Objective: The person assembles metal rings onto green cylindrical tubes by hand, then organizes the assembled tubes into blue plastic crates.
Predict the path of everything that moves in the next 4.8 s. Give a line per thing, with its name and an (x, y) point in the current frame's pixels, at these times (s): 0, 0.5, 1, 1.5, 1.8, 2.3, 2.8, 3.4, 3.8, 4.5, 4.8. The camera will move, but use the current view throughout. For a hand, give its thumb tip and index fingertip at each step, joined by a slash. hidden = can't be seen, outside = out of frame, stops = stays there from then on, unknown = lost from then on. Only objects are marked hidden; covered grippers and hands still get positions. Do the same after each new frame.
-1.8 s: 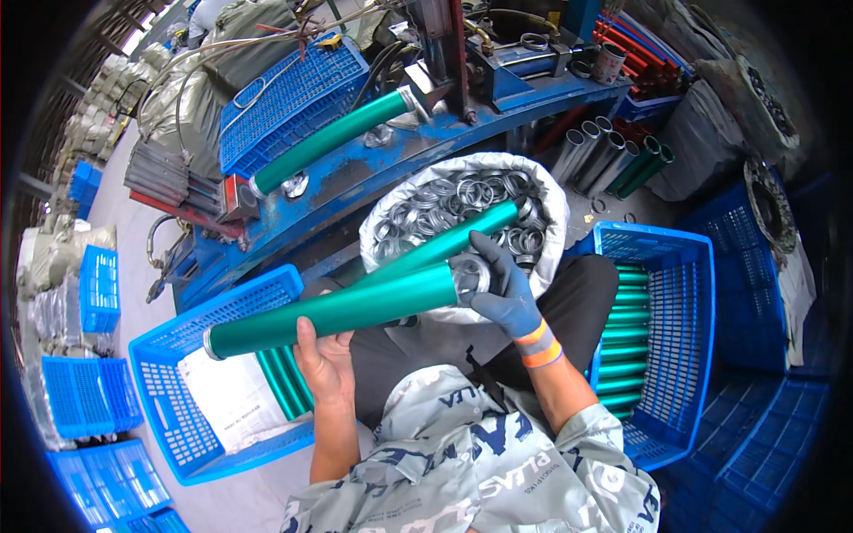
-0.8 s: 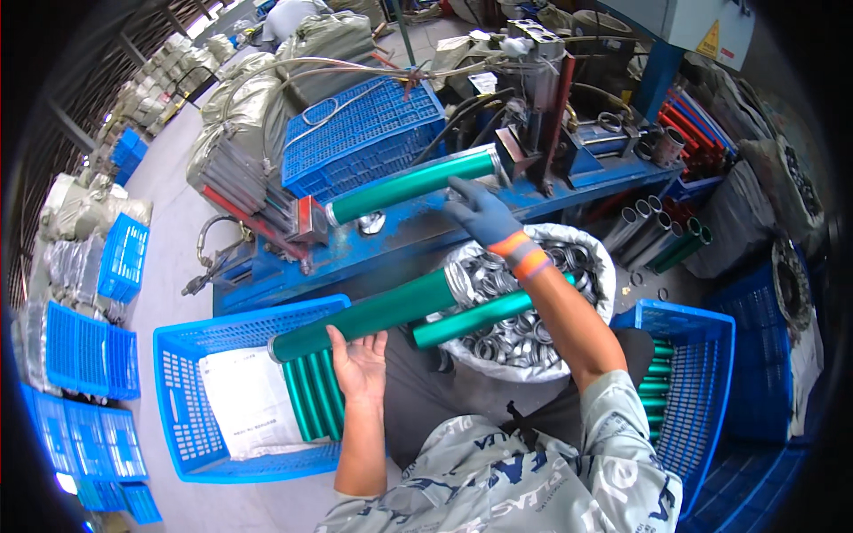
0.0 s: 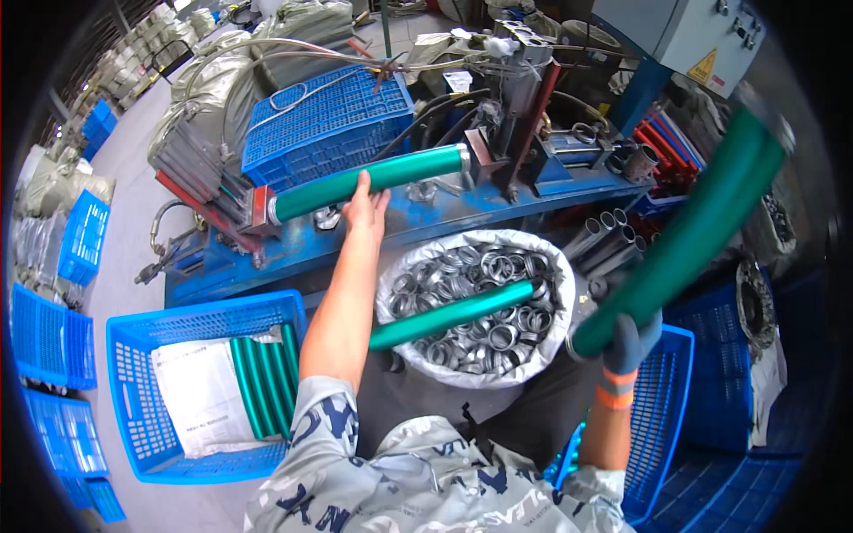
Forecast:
green metal tube: (693, 233) (713, 331) (627, 467) (567, 491) (562, 486) (609, 479) hidden hidden hidden hidden hidden
green metal tube: (369, 179) (369, 183) (330, 185) (366, 175) stops
green metal tube: (450, 314) (450, 314) (450, 314) (481, 322) (498, 328) (515, 311) (398, 361) (375, 389) (375, 384) (282, 349) (347, 359)
silver threaded ring: hidden hidden hidden hidden hidden hidden hidden (463, 344) (451, 342) (209, 249) (227, 370)
silver threaded ring: hidden hidden hidden hidden hidden hidden hidden hidden hidden (463, 308) (461, 332)
left hand: (366, 174)/(368, 177) (370, 173)/(376, 183) (366, 181)/(373, 182) (430, 302)/(422, 277) (447, 326)/(445, 297) (440, 314)/(444, 277) (377, 387)/(356, 345) (361, 390)/(367, 352) (360, 387)/(366, 352) (297, 358)/(281, 330) (280, 356)/(298, 339)
right hand: (617, 315)/(639, 273) (670, 379)/(679, 363) (591, 486)/(598, 483) (551, 485)/(546, 496) (528, 492)/(531, 492) (623, 369)/(628, 359) (463, 330)/(467, 325) (466, 364)/(464, 330) (463, 364)/(463, 317) (455, 321)/(450, 320) (482, 344)/(458, 321)

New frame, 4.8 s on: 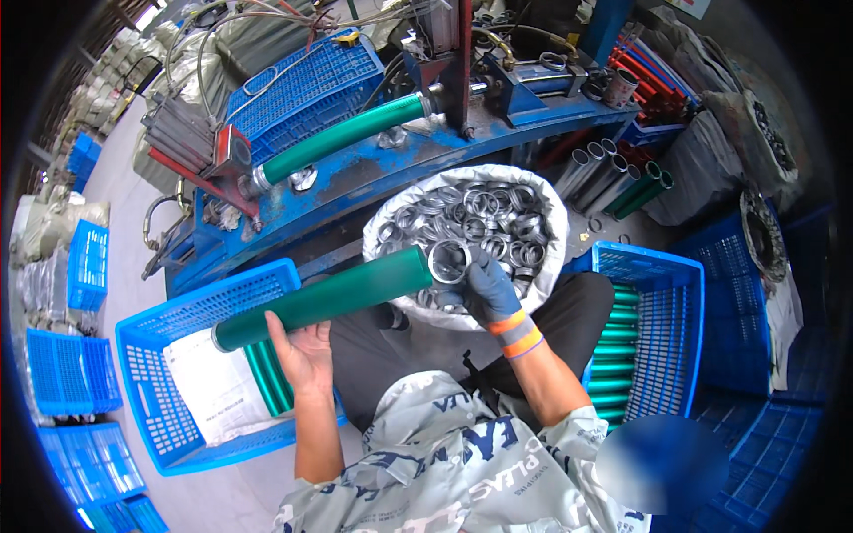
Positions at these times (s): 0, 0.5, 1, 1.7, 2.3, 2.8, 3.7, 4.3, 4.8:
green metal tube: (341, 135) (341, 135) (341, 135) (341, 135) (332, 137) (355, 57) (605, 207) (622, 217) (693, 374)
green metal tube: (327, 298) (327, 303) (319, 300) (309, 299) (284, 282) (241, 240) (323, 131) (333, 135) (348, 122)
silver threaded ring: (220, 337) (208, 341) (208, 341) (194, 335) (204, 336) hidden hidden hidden hidden
silver threaded ring: (449, 261) (443, 268) (425, 261) (425, 262) (360, 236) (187, 240) hidden hidden hidden
left hand: (269, 314)/(288, 295) (277, 319)/(295, 299) (276, 314)/(294, 294) (266, 312)/(285, 292) (236, 314)/(256, 295) (275, 257)/(257, 245) (309, 130)/(316, 136) (318, 132)/(333, 141) (337, 199)/(336, 194)
right hand: (472, 269)/(446, 251) (449, 289)/(449, 237) (429, 275)/(423, 240) (427, 274)/(421, 239) (353, 143)/(355, 108) (367, 122)/(375, 86) (582, 274)/(564, 245) (595, 292)/(579, 258) (652, 374)/(656, 366)

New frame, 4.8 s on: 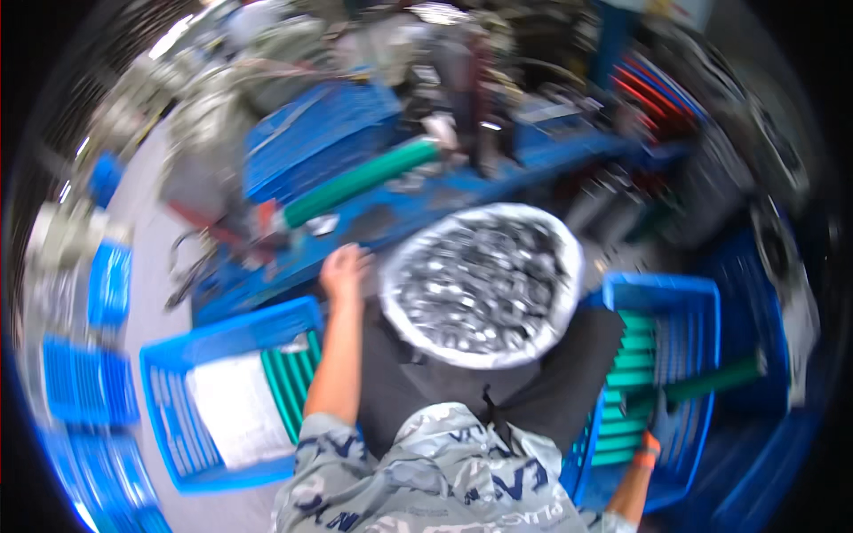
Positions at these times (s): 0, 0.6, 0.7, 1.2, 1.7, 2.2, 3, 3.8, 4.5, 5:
green metal tube: (700, 384) (622, 327) (616, 310) (617, 300) (617, 300) (627, 304) hidden hidden hidden hidden
green metal tube: hidden hidden hidden hidden hidden hidden hidden (300, 389) (268, 406) (312, 353)
left hand: (341, 253)/(340, 247) (317, 309)/(309, 305) (318, 309)/(309, 305) (334, 306)/(324, 302) (339, 306)/(331, 304) (355, 312)/(343, 309) (277, 363)/(258, 357) (325, 414)/(310, 418) (300, 423)/(301, 418) (305, 378)/(288, 346)
right hand: (659, 389)/(663, 381) (602, 325)/(593, 339) (597, 308)/(587, 322) (589, 319)/(598, 310) (584, 317)/(598, 313) (613, 299)/(615, 301) (459, 308)/(460, 295) (473, 299)/(471, 285) (487, 301)/(490, 293) (500, 299)/(472, 287)

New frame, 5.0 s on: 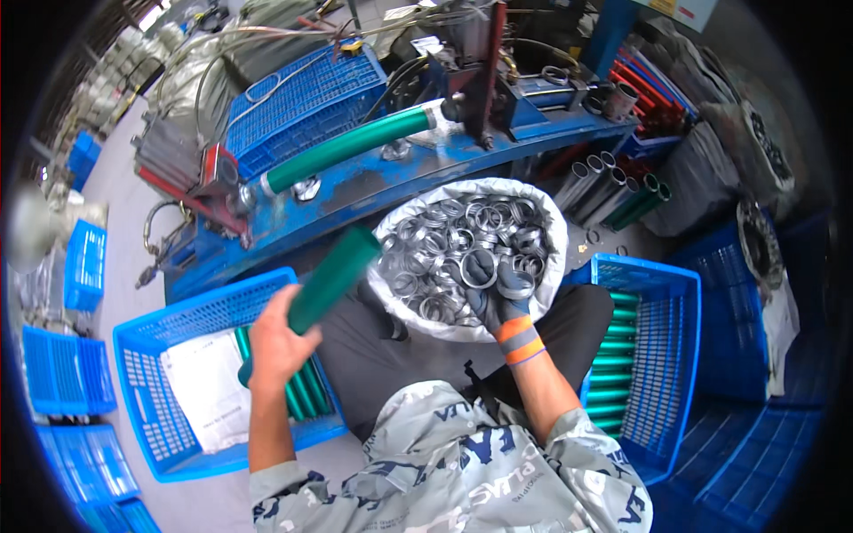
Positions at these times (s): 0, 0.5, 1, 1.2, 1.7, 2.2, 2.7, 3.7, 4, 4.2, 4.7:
green metal tube: (313, 300) (354, 319) (363, 331) (353, 336) (351, 335) (268, 318) (332, 322) (335, 331) (331, 324) (323, 316) (290, 275)
silver threaded ring: (478, 268) (479, 281) (466, 287) (453, 292) (450, 289) (159, 247) (211, 346) (213, 359) (210, 354) (220, 348) (213, 335)
silver threaded ring: (521, 273) (517, 304) (507, 315) (491, 327) (485, 321) (482, 282) (485, 287) (452, 300) (453, 293) (422, 283) (363, 223)
left hand: (304, 325)/(291, 291) (340, 348)/(340, 307) (347, 358)/(347, 318) (340, 358)/(346, 321) (345, 353)/(350, 315) (311, 332)/(297, 301) (277, 331)/(302, 306) (295, 338)/(296, 316) (301, 333)/(314, 312) (284, 325)/(304, 307) (257, 298)/(273, 285)
right hand: (501, 263)/(474, 251) (503, 265)/(479, 245) (485, 299)/(474, 291) (459, 318)/(451, 289) (457, 317)/(451, 270) (511, 285)/(477, 277) (515, 296)/(479, 276) (453, 327)/(458, 269) (450, 320)/(447, 272) (440, 292)/(430, 245) (377, 142)/(366, 111)

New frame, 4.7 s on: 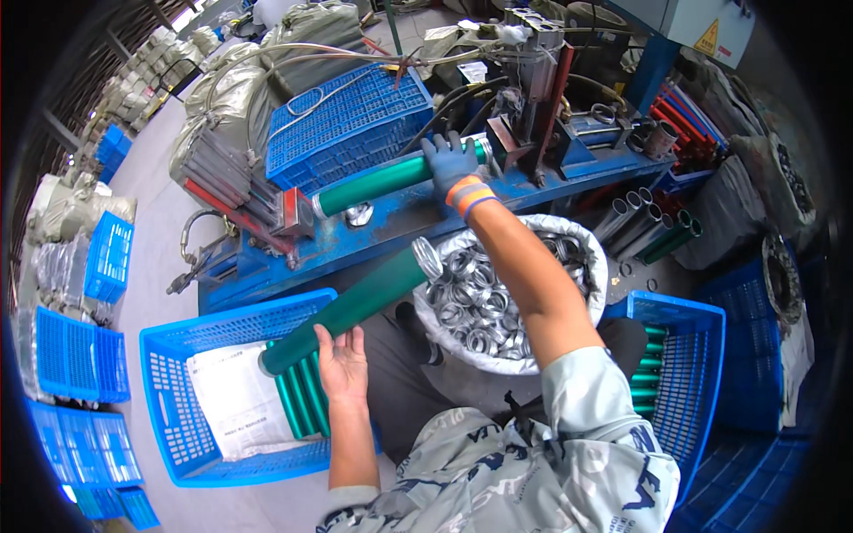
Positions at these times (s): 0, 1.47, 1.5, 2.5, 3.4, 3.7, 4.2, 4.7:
green metal tube: (396, 176) (514, 296) (492, 303) (473, 379) (484, 375) (476, 382) (487, 358) (514, 358)
green metal tube: (353, 306) (392, 176) stops
left hand: (316, 328)/(331, 314) (443, 250)/(466, 232) (452, 262)/(467, 235) (495, 359)/(451, 297) (458, 386)/(442, 327) (442, 380)/(414, 330) (426, 374)/(408, 347) (410, 325)/(390, 297)
right hand: (435, 173)/(424, 141) (521, 370)/(528, 332) (512, 378)/(517, 338) (486, 438)/(475, 411) (490, 423)/(483, 372) (492, 437)/(476, 399) (497, 388)/(523, 337) (549, 385)/(568, 340)

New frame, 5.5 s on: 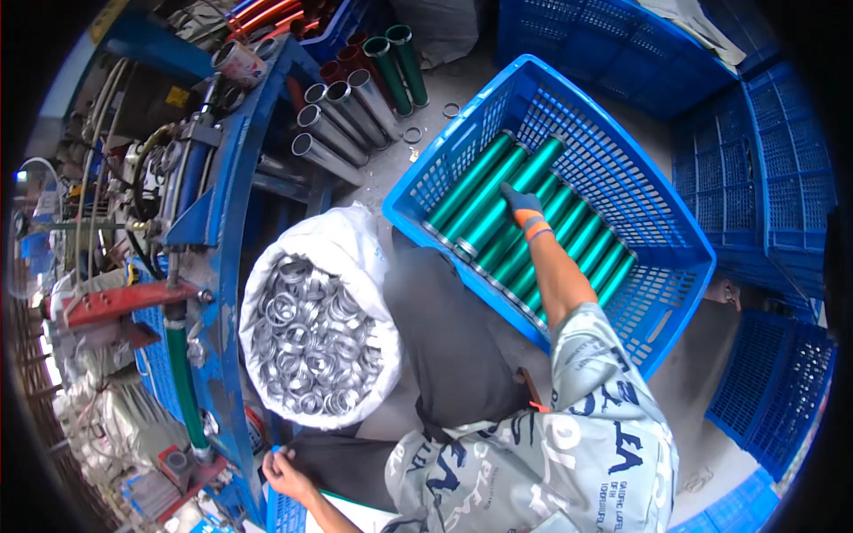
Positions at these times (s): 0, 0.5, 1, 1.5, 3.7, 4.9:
green metal tube: (510, 197) (458, 200) hidden hidden hidden hidden
green metal tube: (183, 382) (183, 382) (176, 383) (156, 405) hidden hidden
green metal tube: (358, 493) (358, 493) (358, 493) (358, 493) (358, 493) (356, 474)
left hand: (275, 454)/(270, 450) (269, 441)/(265, 438) (189, 393)/(161, 387) (184, 436)/(160, 444) (293, 445)/(278, 448) (365, 486)/(363, 496)
right hand: (502, 182)/(511, 197) (457, 194)/(468, 197) (469, 195)/(465, 201) (373, 333)/(358, 308) (389, 175)/(376, 158) (348, 324)/(327, 305)

